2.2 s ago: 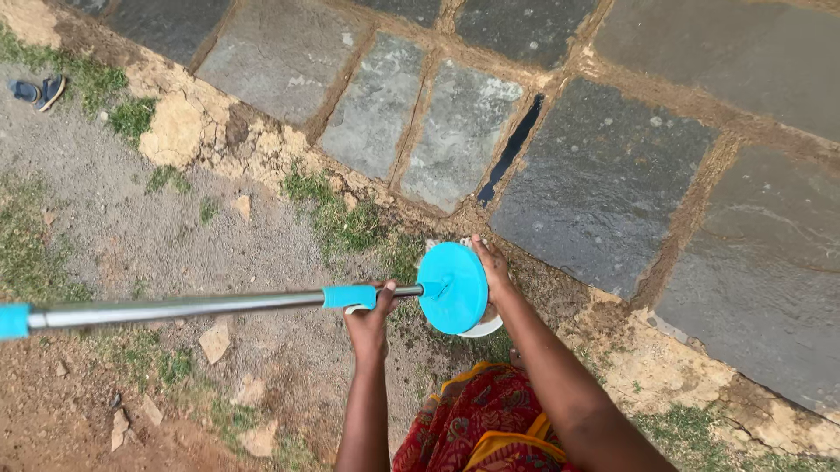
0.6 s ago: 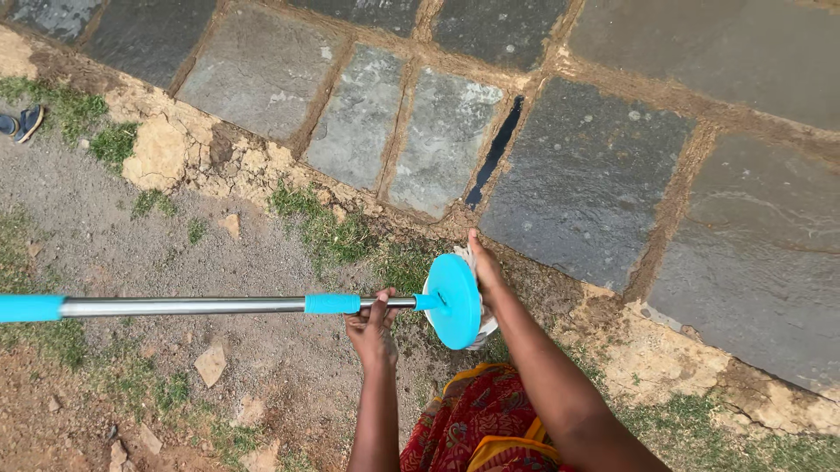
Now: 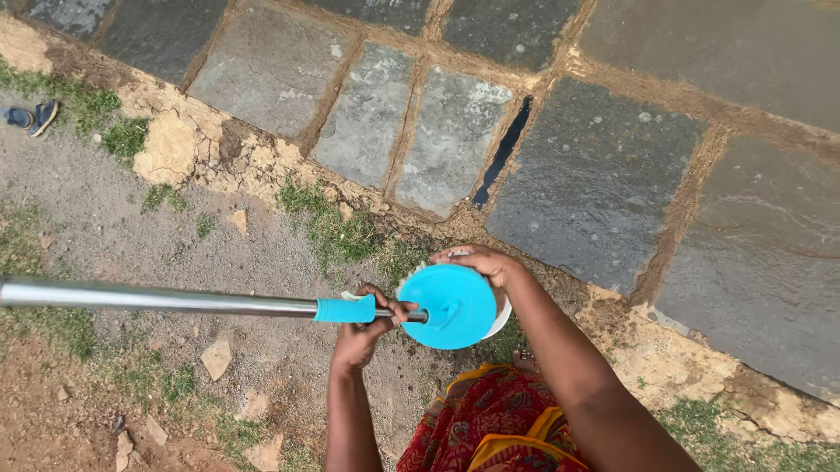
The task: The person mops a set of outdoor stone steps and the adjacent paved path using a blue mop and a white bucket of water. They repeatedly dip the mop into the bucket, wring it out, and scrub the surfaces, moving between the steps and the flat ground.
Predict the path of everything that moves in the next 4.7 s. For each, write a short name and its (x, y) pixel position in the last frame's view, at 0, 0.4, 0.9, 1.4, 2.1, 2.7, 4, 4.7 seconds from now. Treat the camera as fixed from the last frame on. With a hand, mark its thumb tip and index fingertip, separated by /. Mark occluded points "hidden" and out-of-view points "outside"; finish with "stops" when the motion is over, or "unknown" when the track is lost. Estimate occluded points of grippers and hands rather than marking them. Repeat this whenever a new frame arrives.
blue mop with steel pole: (276, 307) (276, 311) (281, 343) (283, 313) (419, 232) (621, 131) outside outside
left hand: (397, 319)/(384, 303) (388, 291)/(378, 289) (416, 317)/(411, 310) (389, 297)/(364, 279) (513, 267)/(510, 256) (692, 161)/(665, 88) outside outside
right hand: (444, 257)/(437, 250) (476, 239)/(468, 261) (456, 242)/(457, 244) (482, 231)/(478, 249) (495, 302)/(489, 245) (672, 232)/(684, 230) outside outside

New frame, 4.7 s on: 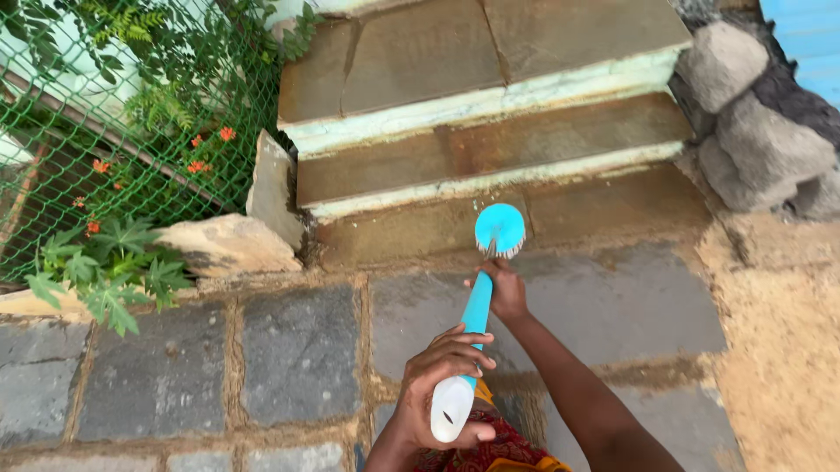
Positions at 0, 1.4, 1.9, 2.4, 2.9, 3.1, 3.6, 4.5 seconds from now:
blue mop with steel pole: (479, 302) (429, 34) (362, 28) (362, 47) (434, 36) (417, 55) (345, 61) outside
left hand: (494, 432)/(478, 375) (436, 68)/(435, 48) (390, 21)/(384, 13) (402, 65)/(400, 63) (423, 37)/(418, 41) (412, 49)/(406, 57) (387, 69)/(371, 65) outside
right hand: (469, 281)/(479, 268) (431, 37)/(427, 37) (360, 50)/(355, 52) (353, 73)/(350, 64) (439, 65)/(438, 58) (420, 78)/(417, 70) (340, 91)/(334, 81) (560, 4)/outside

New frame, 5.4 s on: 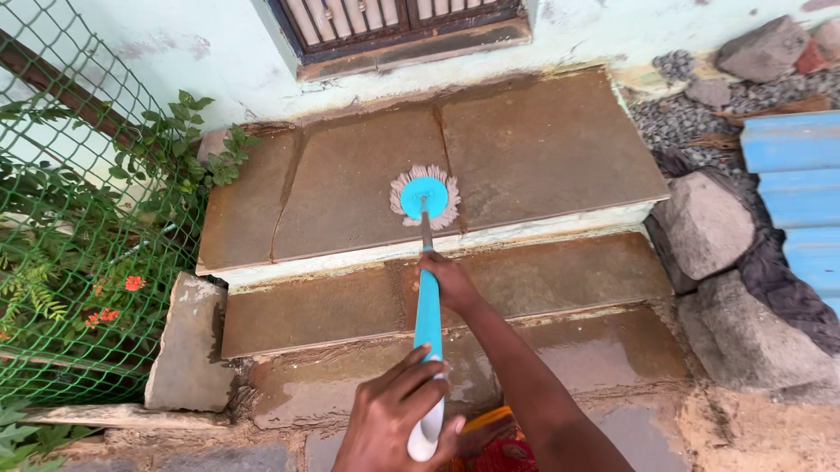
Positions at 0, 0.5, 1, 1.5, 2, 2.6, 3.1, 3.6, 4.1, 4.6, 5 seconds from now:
blue mop with steel pole: (428, 299) (550, 309) (527, 381) (405, 413) (246, 462) outside (559, 403) (636, 393) (534, 463) outside outside
left hand: (453, 416)/(447, 390) (541, 417)/(546, 396) (525, 464)/(521, 444) outside outside outside outside outside outside outside outside
right hand: (417, 285)/(420, 273) (551, 293)/(547, 278) (523, 364)/(524, 355) (418, 372)/(414, 368) (259, 426)/(255, 425) (337, 463)/(337, 449) (547, 379)/(544, 360) (623, 371)/(615, 357) (517, 401)/(510, 404) outside/(410, 471) outside/(501, 461)

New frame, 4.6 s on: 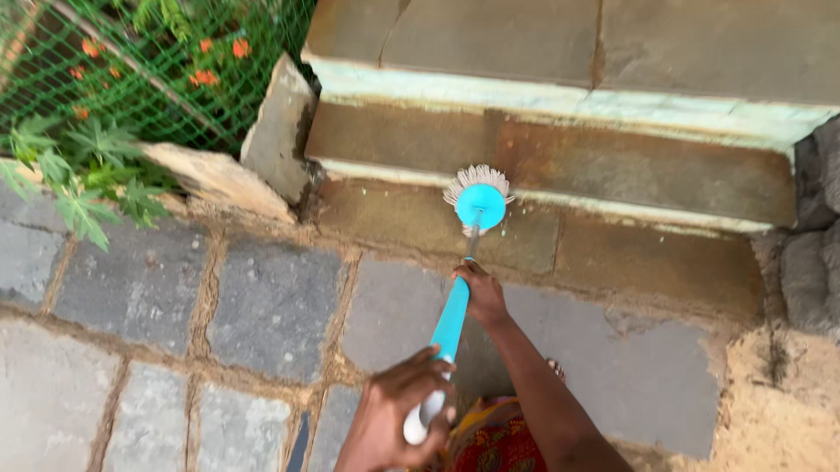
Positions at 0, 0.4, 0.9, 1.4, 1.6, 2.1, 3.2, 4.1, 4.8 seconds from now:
blue mop with steel pole: (457, 304) (530, 330) (446, 302) (323, 267) (322, 274) (369, 329) (693, 355) (522, 422) outside
left hand: (442, 416)/(446, 397) (498, 383)/(506, 372) (422, 362)/(426, 347) (316, 312)/(315, 302) (335, 313)/(330, 305) (365, 401)/(366, 391) (686, 413)/(693, 406) outside outside
right hand: (459, 289)/(456, 276) (537, 323)/(535, 305) (459, 284)/(455, 283) (326, 269)/(322, 256) (327, 279)/(319, 267) (372, 326)/(372, 314) (673, 343)/(676, 330) (515, 373)/(510, 368) (626, 464)/(631, 450)

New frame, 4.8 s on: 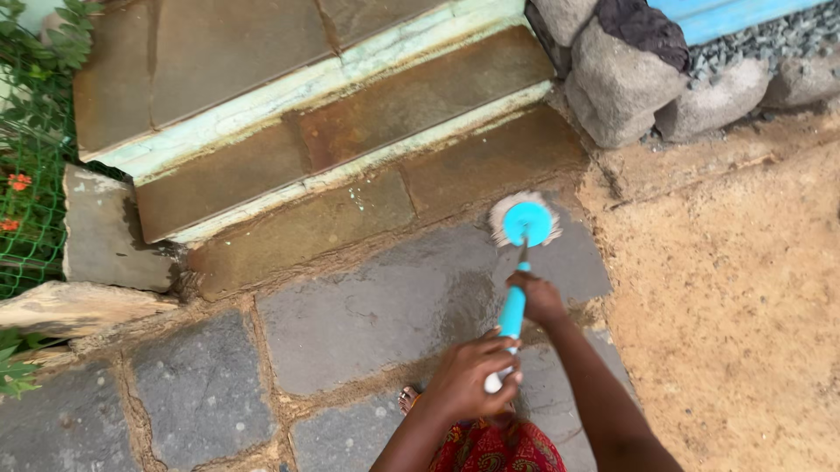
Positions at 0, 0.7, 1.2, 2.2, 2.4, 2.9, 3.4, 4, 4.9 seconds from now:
blue mop with steel pole: (514, 304) (435, 351) (287, 425) (451, 428) (512, 391) (542, 393) outside outside (528, 333)
left hand: (514, 378)/(511, 374) (444, 430)/(442, 422) outside outside outside outside outside outside (558, 436)/(554, 426)
right hand: (513, 295)/(508, 282) (444, 339)/(435, 325) (309, 403)/(297, 396) (453, 404)/(445, 391) (508, 370)/(500, 356) (541, 366)/(533, 357) (395, 444)/(390, 442) outside (522, 320)/(518, 304)

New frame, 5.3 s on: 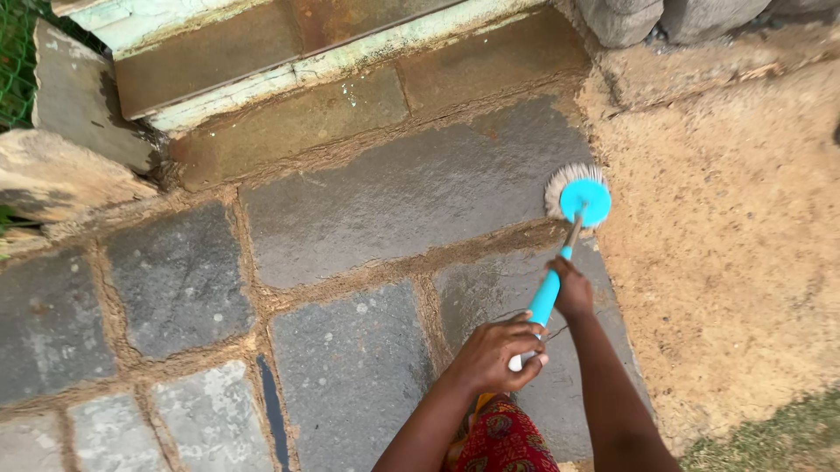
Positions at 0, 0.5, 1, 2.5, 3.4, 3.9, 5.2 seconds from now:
blue mop with steel pole: (549, 288) (483, 381) (368, 427) (562, 403) outside outside outside
left hand: (541, 360)/(537, 355) outside outside outside outside outside outside
right hand: (544, 280)/(547, 266) (489, 341)/(485, 340) (375, 387)/(370, 384) (549, 370)/(548, 348) (409, 469)/(406, 457) outside outside

